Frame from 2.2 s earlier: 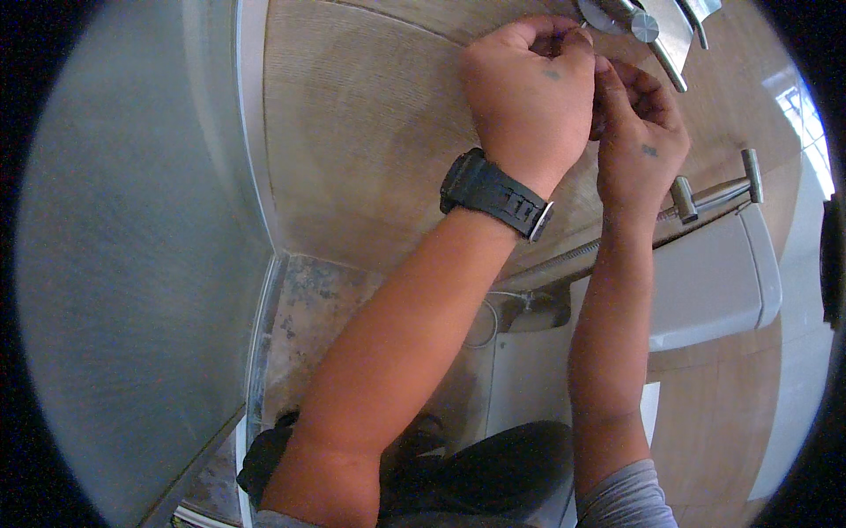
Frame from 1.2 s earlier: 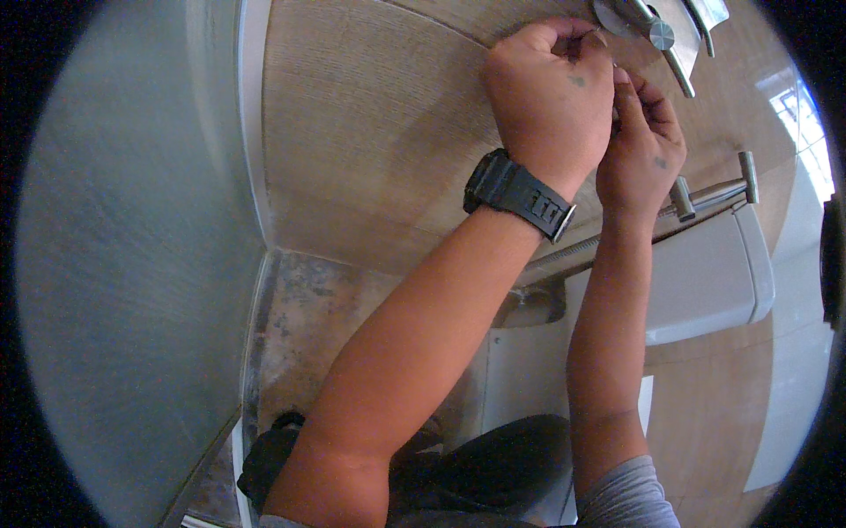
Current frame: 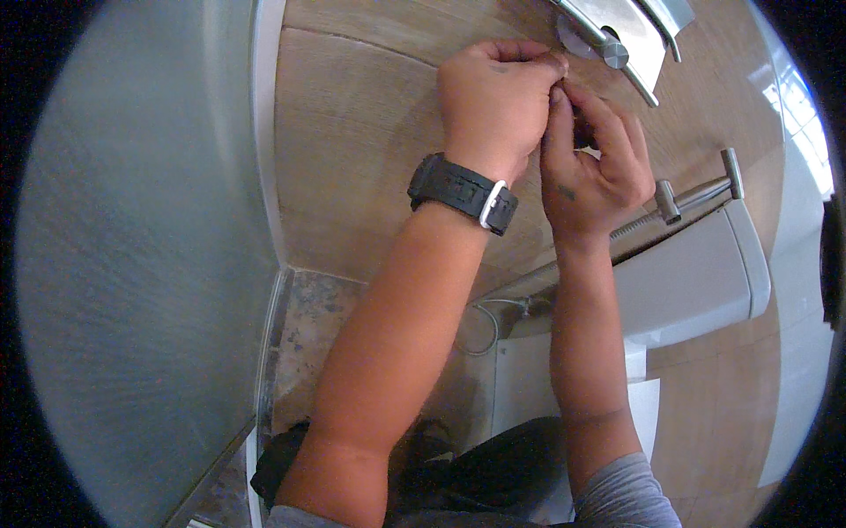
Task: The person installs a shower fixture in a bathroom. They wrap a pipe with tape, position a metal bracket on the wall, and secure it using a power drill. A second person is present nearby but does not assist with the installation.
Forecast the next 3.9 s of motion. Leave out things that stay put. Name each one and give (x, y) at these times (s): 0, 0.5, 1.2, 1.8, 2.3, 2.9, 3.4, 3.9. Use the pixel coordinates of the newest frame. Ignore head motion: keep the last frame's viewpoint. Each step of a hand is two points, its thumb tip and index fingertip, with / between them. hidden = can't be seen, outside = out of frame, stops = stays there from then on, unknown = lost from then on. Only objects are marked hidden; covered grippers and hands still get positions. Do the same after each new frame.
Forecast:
small hex key: (563, 77) (575, 85) (568, 72) (572, 66) (576, 62) (580, 59) hidden hidden
left hand: (557, 57)/(548, 58) (551, 68)/(545, 62) (545, 103)/(546, 89) (567, 63)/(544, 74) (571, 64)/(551, 63) (579, 65)/(559, 63) (561, 62)/(541, 62) (558, 61)/(533, 58)
right hand: (561, 95)/(571, 84) (589, 105)/(589, 97) (566, 84)/(561, 86) (562, 92)/(554, 87) (571, 94)/(563, 91) (577, 95)/(567, 93) (549, 94)/(551, 101) (540, 89)/(545, 98)

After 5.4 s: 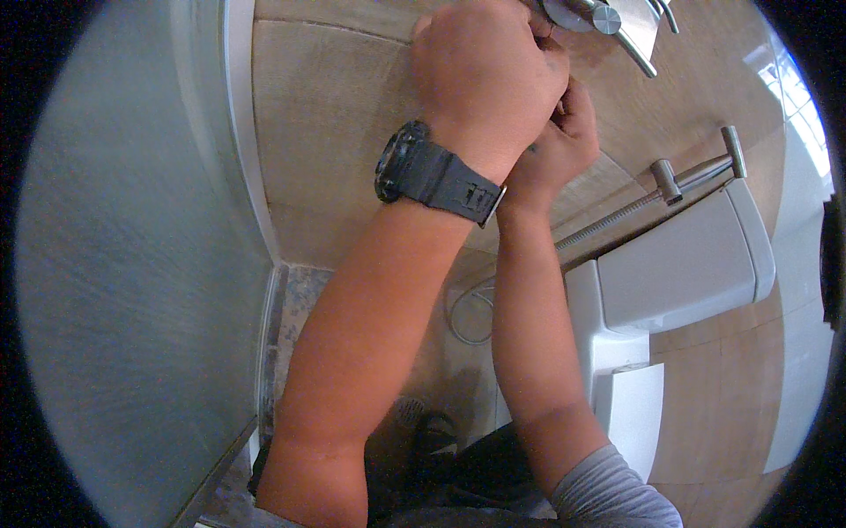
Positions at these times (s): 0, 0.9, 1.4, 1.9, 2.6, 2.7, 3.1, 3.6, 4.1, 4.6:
chrome toilet paper holder: (624, 21) (624, 21) (624, 21) (624, 21) outside outside outside (388, 125) (431, 357) outside
small hex key: hidden (551, 38) (546, 37) hidden hidden hidden (451, 90) (449, 185) (459, 358) outside
left hand: (548, 46)/(527, 39) (547, 46)/(535, 40) (549, 46)/(522, 39) (542, 39)/(508, 24) (520, 28)/(501, 5) (520, 23)/(503, 3) (476, 32)/(450, 19) (374, 163)/(401, 139) (402, 351)/(435, 316) outside
right hand: (515, 74)/(535, 76) (524, 84)/(544, 74) (529, 91)/(544, 75) (519, 97)/(526, 55) (513, 70)/(492, 61) (516, 76)/(498, 63) (477, 110)/(452, 100) (462, 195)/(460, 182) (466, 370)/(464, 355) outside

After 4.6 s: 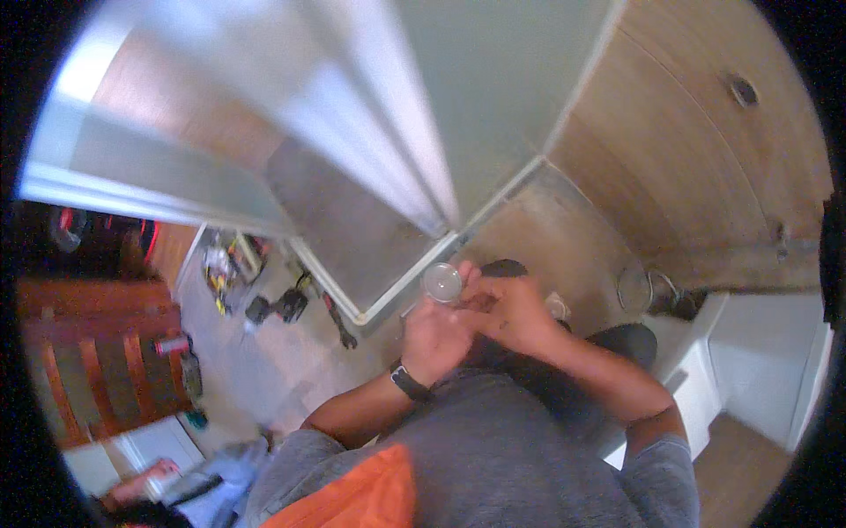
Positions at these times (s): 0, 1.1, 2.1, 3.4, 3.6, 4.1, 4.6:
chrome toilet paper holder: (440, 285) (340, 412) (363, 416) hidden hidden hidden hidden
cordless drill: (271, 310) (271, 310) (271, 310) (391, 370) (504, 397) (720, 196) (717, 162)
left hand: (425, 285)/(455, 266) (337, 417)/(344, 409) (342, 407)/(341, 410) (397, 370)/(390, 331) (471, 385)/(494, 341) (695, 174)/(679, 169) (745, 169)/(735, 150)
right hand: (459, 315)/(466, 304) (453, 249)/(460, 242) (554, 261)/(564, 260) (422, 381)/(401, 321) (464, 380)/(488, 329) (689, 209)/(706, 208) (681, 178)/(717, 171)

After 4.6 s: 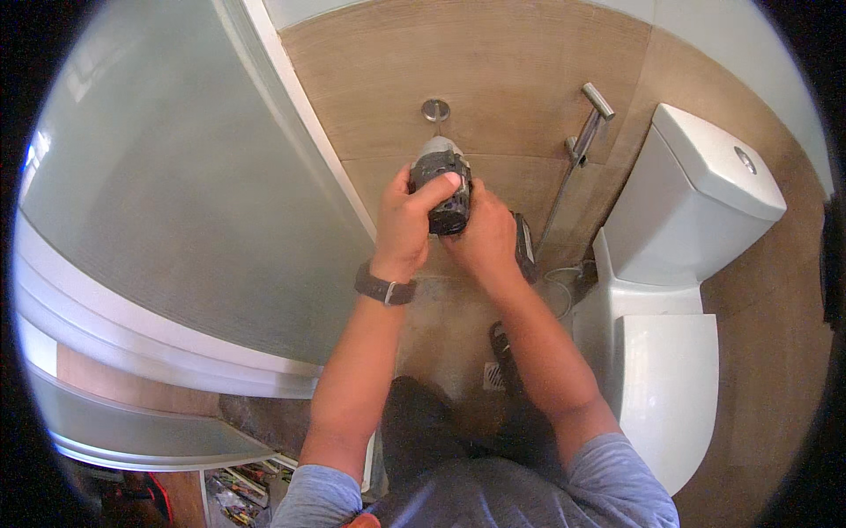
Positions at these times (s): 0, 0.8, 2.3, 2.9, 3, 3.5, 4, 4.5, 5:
cordless drill: (443, 189) (438, 185) (424, 174) (426, 181) (424, 181) (432, 186) stops
left hand: (450, 174)/(446, 165) (438, 169)/(440, 156) (433, 171)/(403, 146) (433, 179)/(402, 154) (432, 180)/(401, 154) (442, 187)/(409, 158) stops
right hand: (443, 220)/(465, 185) (440, 215)/(462, 183) (431, 205)/(451, 191) (435, 212)/(453, 196) (434, 215)/(453, 197) (438, 224)/(458, 200) (441, 220)/(462, 201) stops

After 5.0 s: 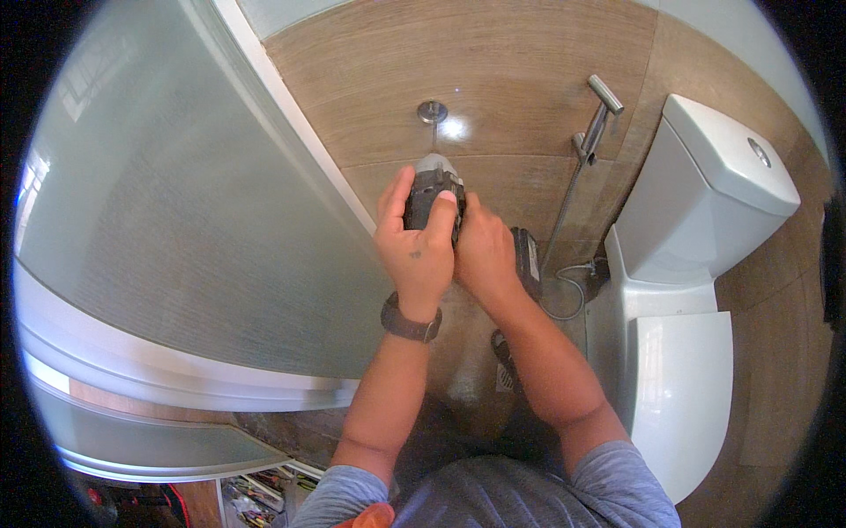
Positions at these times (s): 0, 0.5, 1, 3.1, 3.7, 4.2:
cordless drill: (434, 198) (433, 198) (434, 201) (438, 219) stops
left hand: (442, 196)/(411, 175) (439, 195)/(407, 172) (441, 197)/(410, 174) (417, 92)/(417, 125) (436, 88)/(439, 107) (435, 98)/(439, 113)
right hand: (444, 227)/(466, 210) (444, 225)/(465, 206) (446, 230)/(466, 212) (434, 244)/(458, 212) stops

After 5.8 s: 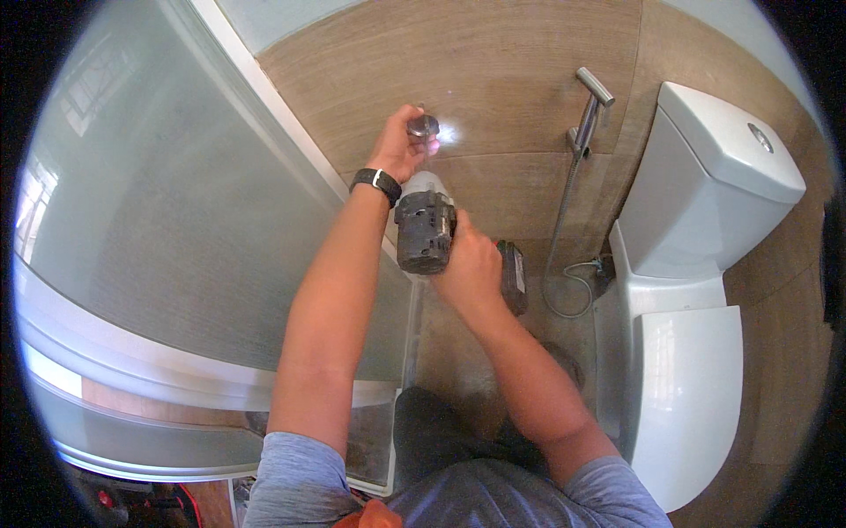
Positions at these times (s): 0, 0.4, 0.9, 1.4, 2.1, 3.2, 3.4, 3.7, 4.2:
round metal mounting plate: (423, 127) (418, 126) (410, 123) (414, 128) (418, 272) (422, 399) (419, 399) (425, 399) (425, 380)
cordless drill: (426, 228) (428, 225) (432, 221) (438, 224) (434, 325) (521, 309) stops
left hand: (417, 107)/(426, 120) (409, 108)/(424, 120) (396, 109)/(418, 120) (396, 115)/(418, 124) (402, 264)/(417, 267) (422, 402)/(422, 395) (418, 403)/(419, 399) (423, 402)/(428, 399) (421, 383)/(428, 385)
right hand: (429, 257)/(453, 224) (429, 255)/(453, 223) (432, 250)/(457, 219) (436, 253)/(461, 222) (469, 304)/(476, 278) (536, 333)/(546, 319) (521, 360)/(526, 350) (500, 335)/(502, 331) (414, 372)/(411, 372)

